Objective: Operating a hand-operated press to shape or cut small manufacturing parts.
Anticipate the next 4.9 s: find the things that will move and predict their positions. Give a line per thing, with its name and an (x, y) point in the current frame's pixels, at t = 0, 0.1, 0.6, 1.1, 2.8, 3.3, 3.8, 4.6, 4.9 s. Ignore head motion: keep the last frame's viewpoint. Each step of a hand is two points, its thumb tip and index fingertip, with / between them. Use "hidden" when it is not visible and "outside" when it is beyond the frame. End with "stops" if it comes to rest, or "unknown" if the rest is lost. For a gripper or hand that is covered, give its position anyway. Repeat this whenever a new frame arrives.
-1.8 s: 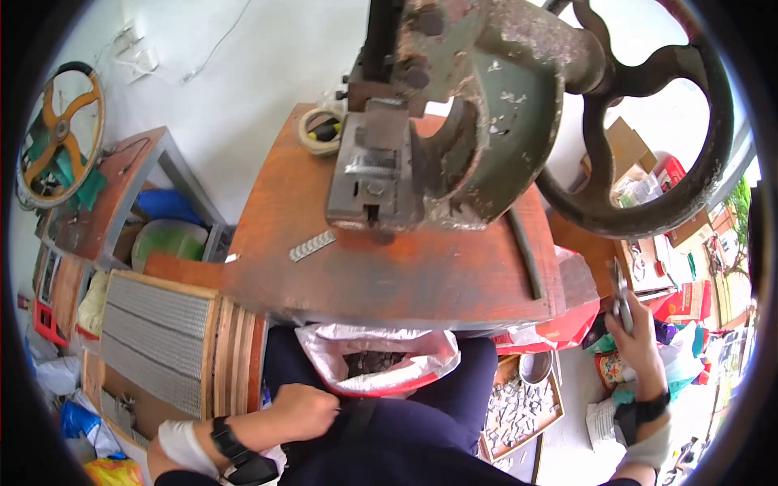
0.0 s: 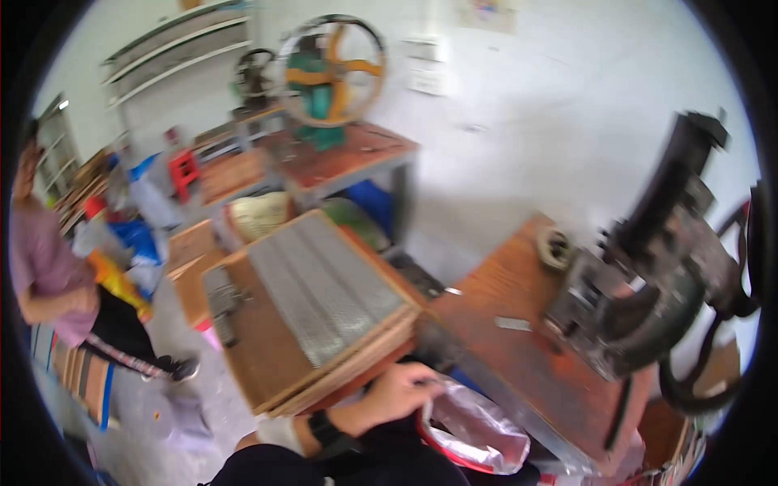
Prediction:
small bunch of metal strips: (424, 383) (435, 380) (472, 370) (477, 357) (429, 383) (411, 379) (441, 378) (523, 403) (521, 404)
left hand: (440, 384)/(438, 379) (403, 321)/(402, 321) (481, 375)/(475, 375) (494, 360)/(491, 360) (439, 388)/(439, 383) (424, 385)/(423, 381) (453, 384)/(450, 380) (526, 410)/(530, 404) (525, 411)/(527, 404)

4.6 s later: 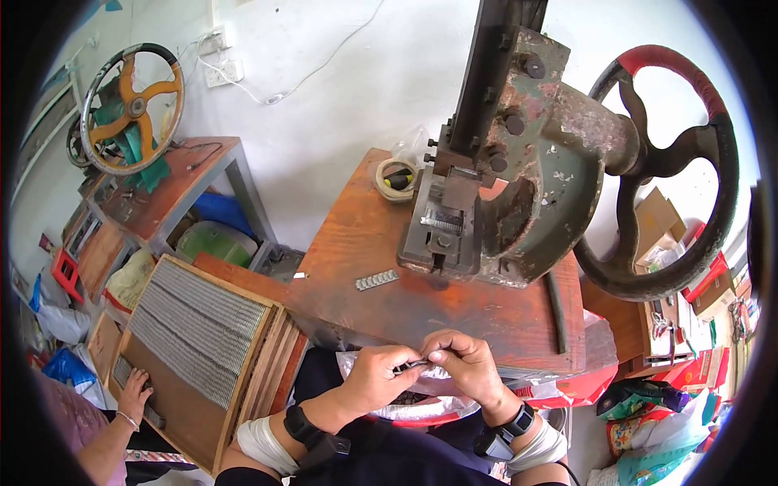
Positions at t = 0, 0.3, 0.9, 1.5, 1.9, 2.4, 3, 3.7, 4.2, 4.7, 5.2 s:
right hand: (430, 357)/(426, 354) (429, 355)/(425, 353) (429, 359)/(428, 355) (428, 358)/(425, 352) (425, 358)/(426, 352) (427, 362)/(424, 355) (431, 365)/(429, 356) (428, 367)/(429, 367) (431, 373)/(428, 370) (433, 380)/(431, 382) (442, 364)/(439, 372)

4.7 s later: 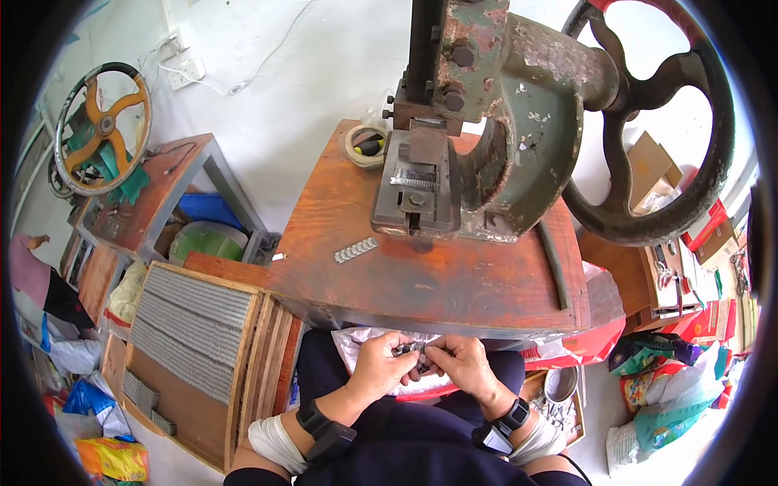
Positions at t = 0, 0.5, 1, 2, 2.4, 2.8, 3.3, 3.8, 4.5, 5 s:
small bunch of metal strips: (410, 347) (418, 332) (416, 330) (420, 351) (255, 381) (201, 390) (160, 394) (155, 383) hidden hidden
stack of metal strips: (163, 423) (163, 423) (163, 423) (163, 423) (163, 423) (163, 423) (163, 423) (168, 413) (171, 385) (406, 161)
left hand: (418, 353)/(418, 346) (425, 337)/(426, 332) (422, 335)/(425, 330) (421, 362)/(421, 363) (255, 388)/(256, 383) (173, 415)/(177, 410) (177, 433)/(173, 421) (180, 424)/(175, 407) (177, 384)/(178, 383) (410, 177)/(387, 176)
right hand: (427, 351)/(426, 353) (437, 332)/(435, 341) (436, 331)/(433, 338) (441, 341)/(441, 343) (403, 337)/(401, 335) (387, 357)/(385, 355) (369, 372)/(367, 367) (362, 382)/(360, 377) (377, 387)/(376, 380) (435, 385)/(432, 377)

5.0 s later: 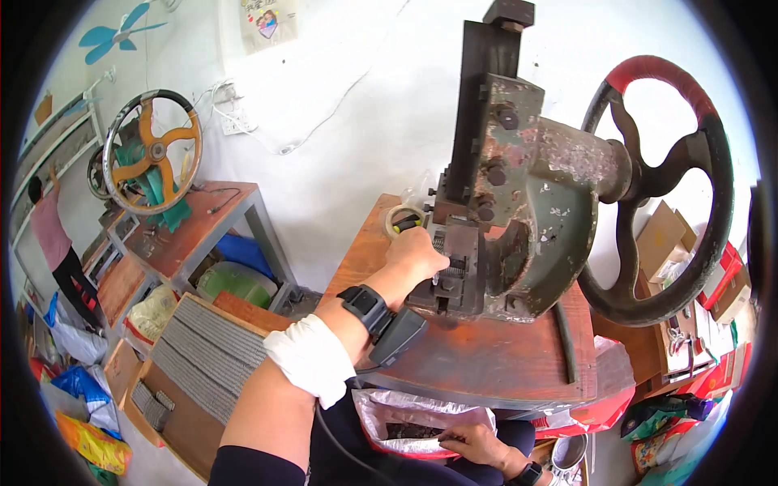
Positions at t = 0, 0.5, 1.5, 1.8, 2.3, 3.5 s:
stack of metal strips: (439, 247) (451, 267) (455, 265) (455, 266) (455, 266) (457, 258)
left hand: (440, 260)/(420, 257) (434, 254)/(434, 256) (442, 256)/(451, 251) (404, 265)/(409, 257) (386, 326)/(378, 321) (439, 254)/(447, 245)
right hand: (443, 445)/(441, 438) (445, 438)/(444, 430) (462, 280)/(476, 257) (488, 303)/(496, 281) (487, 352)/(490, 346) (486, 355)/(488, 350)

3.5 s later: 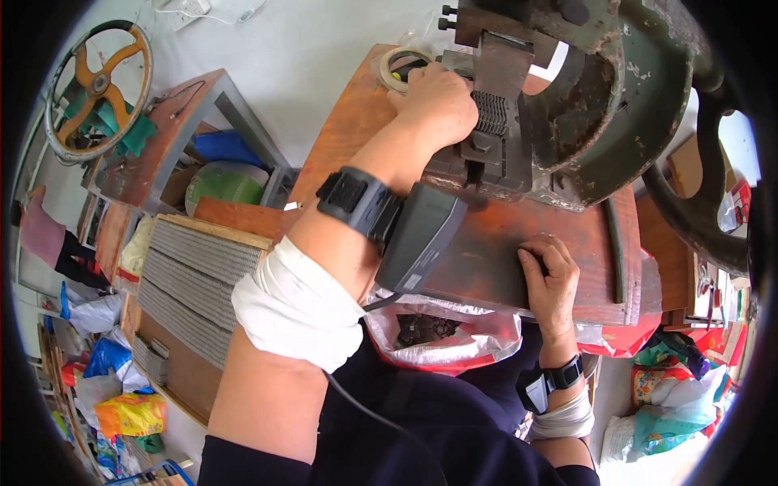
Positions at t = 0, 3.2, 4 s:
stack of metal strips: (487, 114) (381, 213) (432, 233)
left hand: (461, 107)/(471, 97) (395, 231)/(381, 205) (425, 258)/(418, 215)
right hand: (527, 253)/(529, 246) (663, 307)/(674, 298) (437, 270)/(451, 212)

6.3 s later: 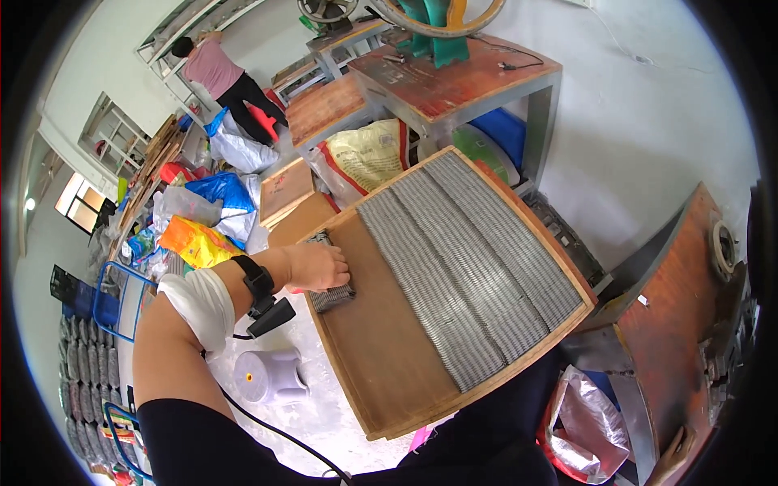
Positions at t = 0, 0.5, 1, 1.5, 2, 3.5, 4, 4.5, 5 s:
stack of metal strips: (332, 294) (354, 278) (373, 269) (500, 322) (688, 368) (724, 327) hidden (737, 343) (739, 341)
left hand: (328, 291)/(336, 278) (344, 288)/(353, 268) (371, 287)/(364, 262) (465, 304)/(463, 283) (662, 371)/(676, 339) (711, 327)/(701, 305) unknown
right hand: (682, 426)/(688, 422) (683, 430)/(686, 426) (680, 438)/(684, 433) (672, 431)/(676, 429) stops

